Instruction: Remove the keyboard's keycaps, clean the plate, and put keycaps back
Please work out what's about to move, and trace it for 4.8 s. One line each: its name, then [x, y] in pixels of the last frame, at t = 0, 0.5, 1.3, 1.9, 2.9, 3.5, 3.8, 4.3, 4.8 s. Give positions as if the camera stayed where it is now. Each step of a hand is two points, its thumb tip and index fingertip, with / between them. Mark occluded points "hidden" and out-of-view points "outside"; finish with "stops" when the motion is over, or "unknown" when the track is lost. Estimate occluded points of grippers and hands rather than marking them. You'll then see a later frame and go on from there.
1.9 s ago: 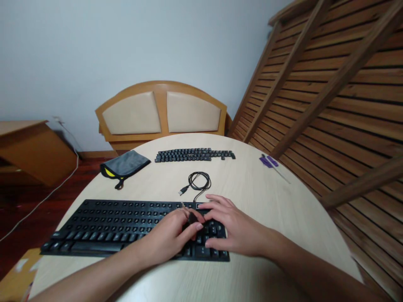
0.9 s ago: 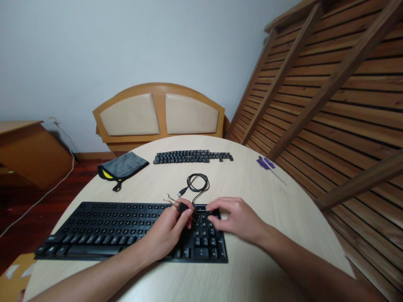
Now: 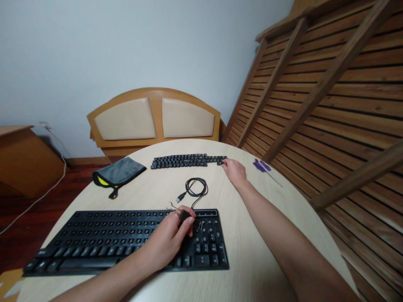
wire keycap puller: [184, 216] [185, 216] [192, 225] [192, 225] [189, 223] [189, 220] stops
small black keycap: hidden hidden hidden hidden [209, 235] [227, 188] [228, 173] [227, 164] [226, 162]
left hand: [192, 216]/[195, 219] [192, 216]/[195, 220] [201, 230]/[200, 232] [202, 231]/[203, 239] [198, 225]/[198, 242] [197, 221]/[199, 227] stops
right hand: [224, 165]/[223, 162] [227, 166]/[224, 160] [217, 273]/[202, 223] [209, 245]/[208, 237] [210, 244]/[206, 239] [228, 190]/[227, 189] [229, 175]/[227, 173] [227, 166]/[226, 164] [227, 164]/[226, 162]

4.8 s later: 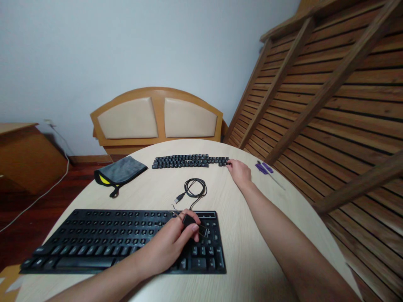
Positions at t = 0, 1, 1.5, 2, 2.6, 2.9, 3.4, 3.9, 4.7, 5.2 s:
black wired keyboard: [130, 240] [131, 240] [140, 238] [195, 231] [227, 229] [233, 227] [234, 222] stops
wire keycap puller: [188, 221] [170, 206] [160, 201] [160, 198] [159, 195] [157, 192] [167, 204] [167, 199] [177, 203] [178, 203]
left hand: [196, 221]/[198, 226] [180, 202]/[183, 206] [170, 196]/[173, 198] [170, 194]/[172, 196] [168, 192]/[171, 195] [165, 189]/[172, 193] [174, 204]/[179, 206] [167, 197]/[165, 201] [161, 237]/[159, 231] [164, 235]/[157, 231]
right hand: [228, 166]/[228, 163] [193, 231]/[194, 220] [201, 270]/[200, 253] [227, 217]/[239, 228] [221, 262]/[203, 208] [221, 260]/[204, 210] [180, 217]/[175, 204] [162, 210]/[169, 216] [166, 204]/[167, 212] [169, 205]/[171, 213]

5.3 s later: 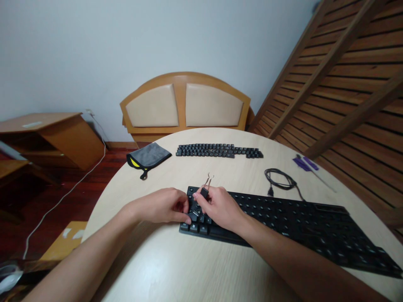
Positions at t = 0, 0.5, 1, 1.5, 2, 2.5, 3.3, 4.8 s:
wire keycap puller: [204, 193] [205, 195] [208, 190] [211, 185] [209, 186] [209, 187] [209, 188] [206, 198]
wide black keycap: [193, 216] [193, 216] [191, 211] [186, 176] [180, 159] stops
left hand: [191, 222]/[184, 217] [191, 221]/[185, 215] [191, 221]/[185, 216] [185, 180]/[182, 180] [177, 157]/[178, 156] [177, 160]/[176, 157] [176, 156]/[176, 154] [203, 193]/[204, 186]
right hand: [195, 195]/[196, 203] [194, 195]/[196, 206] [195, 190]/[197, 201] [199, 182]/[200, 194] [198, 183]/[199, 195] [197, 185]/[199, 196] [198, 184]/[197, 197] [194, 200]/[197, 211]

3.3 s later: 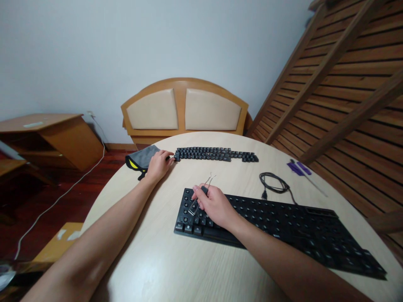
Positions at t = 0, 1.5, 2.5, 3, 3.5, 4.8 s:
wire keycap puller: [204, 190] [201, 200] [201, 210] [201, 200] [204, 192] [216, 177]
left hand: [174, 159]/[174, 156] [198, 195]/[200, 188] [189, 217]/[193, 207] [194, 221]/[190, 208] [197, 219]/[190, 208] [203, 194]/[207, 188]
right hand: [194, 186]/[193, 199] [189, 202]/[192, 212] [191, 212]/[196, 215] [194, 206]/[199, 215] [194, 197]/[195, 202] [205, 177]/[206, 181]

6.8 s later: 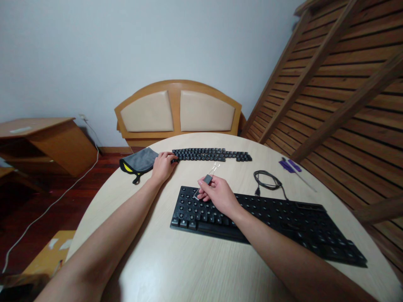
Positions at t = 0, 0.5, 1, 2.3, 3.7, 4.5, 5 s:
wire keycap puller: [208, 180] [204, 182] [208, 194] [209, 196] [221, 188] stops
small black keycap: hidden hidden hidden hidden [207, 202] [194, 164] [181, 160]
left hand: [176, 162]/[178, 159] [192, 176]/[195, 171] [195, 202]/[199, 200] [198, 222]/[196, 212] [208, 210]/[213, 204] [195, 169]/[197, 165] [181, 162]/[182, 161]
right hand: [196, 180]/[199, 184] [193, 183]/[195, 191] [201, 192]/[197, 202] [201, 197]/[199, 209] [210, 188]/[208, 199] [210, 186]/[205, 194] [209, 188]/[205, 197]

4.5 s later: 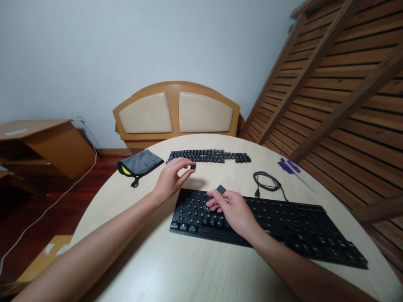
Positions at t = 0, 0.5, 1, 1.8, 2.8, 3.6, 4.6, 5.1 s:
wire keycap puller: [220, 190] [220, 191] [219, 192] [217, 200] [209, 214] [225, 189] [229, 187] [234, 184]
small black keycap: [193, 167] [180, 162] stops
small black keycap: hidden hidden hidden hidden hidden [209, 201] [211, 197] [212, 211]
left hand: [194, 171]/[196, 167] [180, 164]/[182, 163] [179, 164]/[181, 162] [202, 189]/[203, 187] [196, 223]/[208, 202] [211, 210]/[205, 204] [215, 201]/[220, 201] [211, 220]/[218, 212]
right hand: [210, 189]/[205, 196] [209, 191]/[204, 199] [208, 191]/[205, 200] [208, 197]/[205, 205] [200, 217]/[201, 223] [215, 186]/[209, 194] [217, 185]/[213, 186] [226, 181]/[221, 181]

